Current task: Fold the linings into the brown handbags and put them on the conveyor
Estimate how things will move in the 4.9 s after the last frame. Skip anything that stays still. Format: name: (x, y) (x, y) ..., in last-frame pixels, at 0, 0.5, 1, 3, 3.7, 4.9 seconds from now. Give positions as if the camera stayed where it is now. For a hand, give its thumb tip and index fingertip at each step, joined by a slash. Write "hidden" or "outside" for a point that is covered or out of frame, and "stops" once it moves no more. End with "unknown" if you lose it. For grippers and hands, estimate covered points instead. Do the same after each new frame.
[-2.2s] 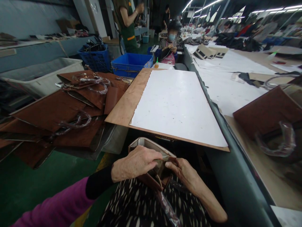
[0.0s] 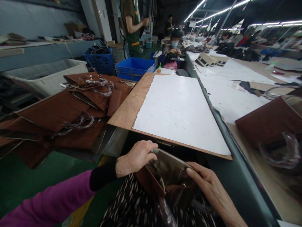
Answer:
brown handbag with olive lining: (168, 177) (167, 177) (168, 176) (166, 179) (167, 179) (161, 178)
left hand: (157, 158)/(155, 156) (154, 157)/(153, 152) (158, 154)/(156, 152) (158, 164)/(159, 166) (167, 167)/(167, 169) (164, 165)/(164, 169)
right hand: (187, 168)/(179, 165) (187, 170)/(178, 167) (187, 169)/(179, 165) (190, 170)/(182, 168) (188, 170)/(181, 170) (178, 165)/(177, 168)

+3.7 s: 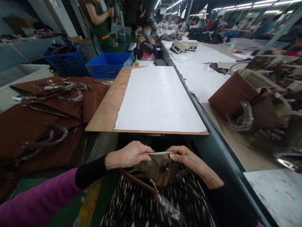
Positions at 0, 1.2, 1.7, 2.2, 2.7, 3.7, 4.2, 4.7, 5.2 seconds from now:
brown handbag with olive lining: (152, 171) (147, 171) (146, 173) (143, 169) (142, 172) (140, 172) (141, 171) (142, 169) (143, 172)
left hand: (150, 159)/(152, 161) (147, 158)/(148, 162) (146, 158)/(142, 161) (132, 158)/(131, 155) (130, 156)/(130, 159) (126, 152)/(124, 154) (127, 150)/(125, 152) (129, 150)/(135, 151) (132, 153)/(136, 155)
right hand: (170, 156)/(165, 157) (162, 154)/(161, 157) (153, 155)/(157, 162) (153, 152)/(157, 161) (153, 151)/(155, 158) (151, 149)/(154, 156) (151, 148)/(155, 156) (152, 149)/(155, 156) (147, 151)/(147, 155)

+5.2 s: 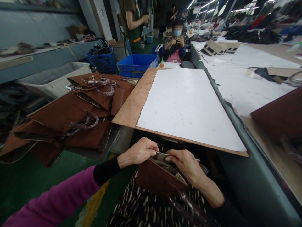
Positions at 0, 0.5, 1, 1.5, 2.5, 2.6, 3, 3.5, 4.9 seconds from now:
brown handbag with olive lining: (163, 177) (164, 180) (158, 168) (148, 178) (150, 169) (151, 171) (156, 170) stops
left hand: (154, 154)/(157, 157) (154, 153)/(157, 153) (158, 183)/(141, 147) (126, 184)/(137, 168) (137, 163)/(141, 146) (144, 159)/(145, 151) (150, 152)/(151, 150) (157, 150)/(159, 148) (163, 146)/(162, 149)
right hand: (169, 155)/(167, 160) (155, 157)/(157, 158) (160, 139)/(161, 146) (158, 149)/(158, 149) (169, 151)/(171, 155) (170, 152)/(171, 156) (171, 153)/(171, 157) (172, 152)/(172, 155) (169, 147)/(166, 151)

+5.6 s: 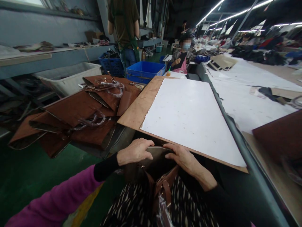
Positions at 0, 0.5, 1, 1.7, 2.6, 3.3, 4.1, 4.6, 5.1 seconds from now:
brown handbag with olive lining: (155, 172) (153, 171) (153, 172) (150, 171) (149, 177) (135, 168) (125, 160) (157, 162) (157, 171)
left hand: (154, 158)/(155, 151) (153, 151)/(151, 154) (155, 149)/(154, 153) (137, 153)/(139, 155) (143, 157)/(136, 164) (122, 155)/(122, 158) (111, 163)/(112, 164) unknown
right hand: (168, 155)/(163, 150) (161, 149)/(161, 154) (161, 149)/(158, 153) (158, 151)/(155, 153) (151, 154)/(150, 158) (186, 159)/(184, 160) (167, 189)/(174, 191) (168, 184)/(167, 168) (183, 184)/(184, 186)

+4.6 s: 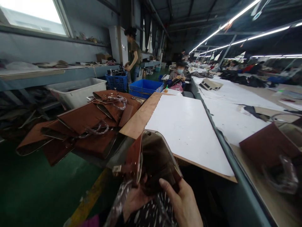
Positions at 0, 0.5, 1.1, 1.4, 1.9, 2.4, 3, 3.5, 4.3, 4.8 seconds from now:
brown handbag with olive lining: (153, 164) (154, 176) (152, 191) (149, 187) (151, 186) (151, 184) (152, 185) (153, 187) (154, 185) (155, 184)
right hand: (162, 180)/(162, 171) (175, 186)/(177, 189) (180, 196)/(177, 196) (176, 188)/(169, 181) (176, 175)/(174, 168) (172, 173)/(170, 169) (174, 176)/(172, 175) (175, 177)/(173, 177) (175, 174)/(172, 173) (173, 170)/(171, 172)

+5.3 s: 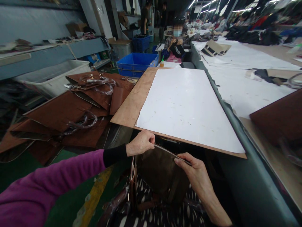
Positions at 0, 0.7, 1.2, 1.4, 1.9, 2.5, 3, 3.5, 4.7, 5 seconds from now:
left hand: (152, 147)/(152, 148) (154, 149)/(156, 150) (153, 148)/(156, 150) (153, 148)/(156, 151) (154, 149)/(157, 152) (154, 150)/(156, 153) (155, 150)/(157, 153) (157, 152)/(160, 154) (150, 151)/(148, 148) (149, 149)/(147, 149)
right hand: (176, 160)/(175, 161) (177, 158)/(173, 159) (168, 158)/(169, 156) (167, 157)/(168, 156) (165, 152)/(163, 152) (172, 157)/(170, 160) (191, 168)/(186, 171) (174, 161)/(174, 163) (155, 150)/(156, 150) (155, 148)/(156, 150)

